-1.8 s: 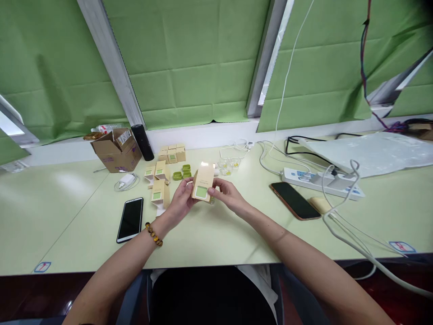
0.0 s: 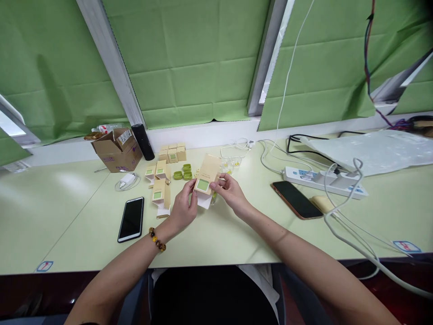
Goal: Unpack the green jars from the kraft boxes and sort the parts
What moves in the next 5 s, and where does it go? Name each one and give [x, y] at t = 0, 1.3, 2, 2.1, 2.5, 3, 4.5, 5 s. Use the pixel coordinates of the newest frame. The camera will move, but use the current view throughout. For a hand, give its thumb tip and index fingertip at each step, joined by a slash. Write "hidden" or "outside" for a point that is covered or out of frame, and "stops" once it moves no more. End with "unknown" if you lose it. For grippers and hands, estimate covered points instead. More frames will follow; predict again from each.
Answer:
kraft box with green label: [207, 177] [204, 187] [133, 192] [137, 194] [145, 195] stops
green jar lid: [214, 196] [214, 196] [214, 196] [214, 196] [214, 196] [214, 196] [212, 190] [214, 183]
left hand: [200, 192]/[199, 180] [203, 191]/[201, 186] [135, 189]/[125, 181] [138, 192]/[129, 182] [141, 191]/[136, 185] [142, 216]/[128, 201] [212, 199]/[209, 182] [213, 199]/[208, 193]
right hand: [209, 184]/[212, 179] [204, 194]/[206, 188] [212, 184]/[212, 181] [211, 184]/[212, 181] [211, 186]/[211, 182] [211, 186]/[211, 182] [213, 192]/[210, 187] [214, 177]/[218, 180]

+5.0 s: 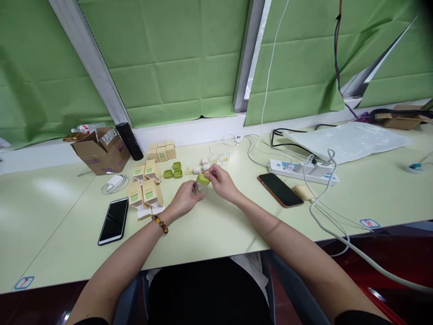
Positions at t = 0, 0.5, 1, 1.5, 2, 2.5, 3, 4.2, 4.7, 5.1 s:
green jar lid: [203, 180] [197, 178] [183, 170] [185, 172] [186, 174] [188, 175] [189, 175] [188, 182] [188, 186] [189, 187]
clear jar body: [199, 189] [202, 191] [216, 174] [233, 164] [230, 164] [228, 165] hidden [229, 163] stops
left hand: [204, 196]/[199, 190] [198, 181]/[195, 171] [187, 172]/[180, 166] [189, 174]/[183, 168] [191, 175]/[185, 169] [193, 176]/[187, 171] [193, 175]/[188, 173] [193, 186]/[190, 178] [193, 188]/[194, 180] [192, 188]/[198, 185]
right hand: [204, 174]/[208, 177] [203, 173]/[206, 175] [216, 174]/[212, 177] [234, 163]/[230, 163] [232, 165]/[227, 163] [231, 165]/[226, 165] [221, 166]/[219, 161] [195, 188]/[190, 180] stops

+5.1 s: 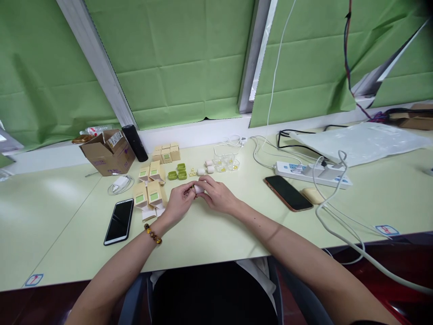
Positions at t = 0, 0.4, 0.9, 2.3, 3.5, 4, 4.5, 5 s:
green jar lid: [194, 189] [192, 187] [195, 185] [192, 183] [202, 183] [199, 186] [200, 184] [199, 189]
white jar insert: [198, 189] [199, 185] [203, 169] [208, 161] stops
left hand: [197, 189]/[202, 187] [198, 191]/[199, 179] [195, 190]/[194, 180] [193, 188]/[190, 177] [195, 190]/[195, 184] [191, 189]/[195, 189] [194, 189]/[195, 186] [198, 194]/[199, 183]
right hand: [200, 192]/[193, 184] [199, 189]/[194, 180] [203, 173]/[201, 167] [209, 155]/[204, 154] [204, 189]/[201, 177] [200, 193]/[200, 183] [198, 192]/[198, 181] [202, 194]/[199, 187]

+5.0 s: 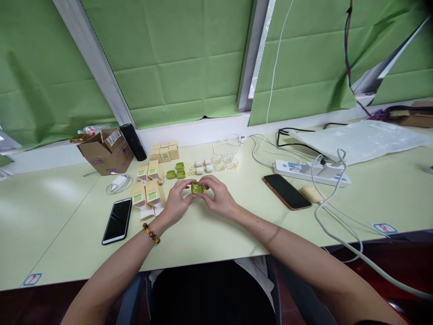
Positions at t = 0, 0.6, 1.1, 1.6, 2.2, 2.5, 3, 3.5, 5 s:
green jar lid: [198, 188] [195, 191] [194, 191] [192, 195] [191, 195] [193, 191] [169, 164] [173, 166] [170, 167]
tiny pale jar part: hidden [199, 190] [196, 175] [187, 168] stops
left hand: [196, 194]/[197, 182] [196, 198]/[199, 186] [193, 198]/[194, 189] [192, 201]/[193, 193] [192, 199]/[194, 193] [190, 192]/[193, 198] [167, 166]/[168, 166] [170, 168]/[170, 168] [174, 150]/[175, 141]
right hand: [200, 193]/[197, 186] [202, 189]/[199, 192] [196, 174]/[196, 176] [188, 167]/[187, 165] [199, 164]/[197, 167] [212, 193]/[210, 195] [209, 194]/[206, 194] stops

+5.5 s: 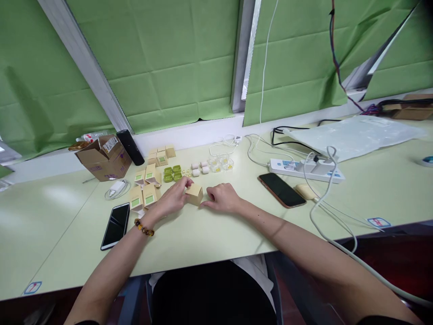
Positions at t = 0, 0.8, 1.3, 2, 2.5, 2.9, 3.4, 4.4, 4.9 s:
left hand: [188, 196]/[191, 188] [190, 200]/[187, 182] [199, 203]/[193, 191] [187, 201]/[194, 189] [190, 200]/[194, 192] [193, 200]/[195, 192] [192, 200]/[194, 192] [191, 198]/[195, 185] [188, 199]/[192, 180]
right hand: [201, 203]/[212, 200] [211, 185]/[212, 188] [207, 186]/[204, 181] [197, 199]/[192, 182] [198, 201]/[195, 177] [200, 201]/[197, 179] [197, 193]/[196, 180] [209, 181]/[202, 180] [200, 192]/[195, 191]

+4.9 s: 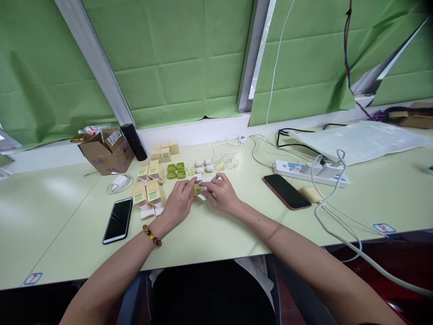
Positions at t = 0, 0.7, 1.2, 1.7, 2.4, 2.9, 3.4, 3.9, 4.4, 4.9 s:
kraft box with green label: [200, 190] [193, 184] [180, 172] [190, 177] [196, 173] [196, 174] [195, 181] [198, 175] [194, 182] [196, 184]
clear jar with green lid: [197, 188] [205, 179] [212, 185] [210, 188] hidden hidden hidden hidden hidden hidden
left hand: [192, 196]/[198, 177] [187, 192]/[192, 175] [181, 180]/[172, 164] [181, 177]/[184, 176] [191, 187]/[182, 171] [191, 188]/[183, 174] [194, 194]/[185, 175] [197, 195]/[187, 176] [192, 189]/[189, 177] [201, 195]/[188, 178]
right hand: [204, 189]/[199, 188] [209, 176]/[212, 178] [218, 179]/[217, 181] [209, 178]/[208, 176] [197, 176]/[201, 175] [196, 181]/[201, 177] [200, 175]/[203, 176] [202, 174]/[205, 176] [200, 176]/[197, 179] [200, 178]/[198, 179]

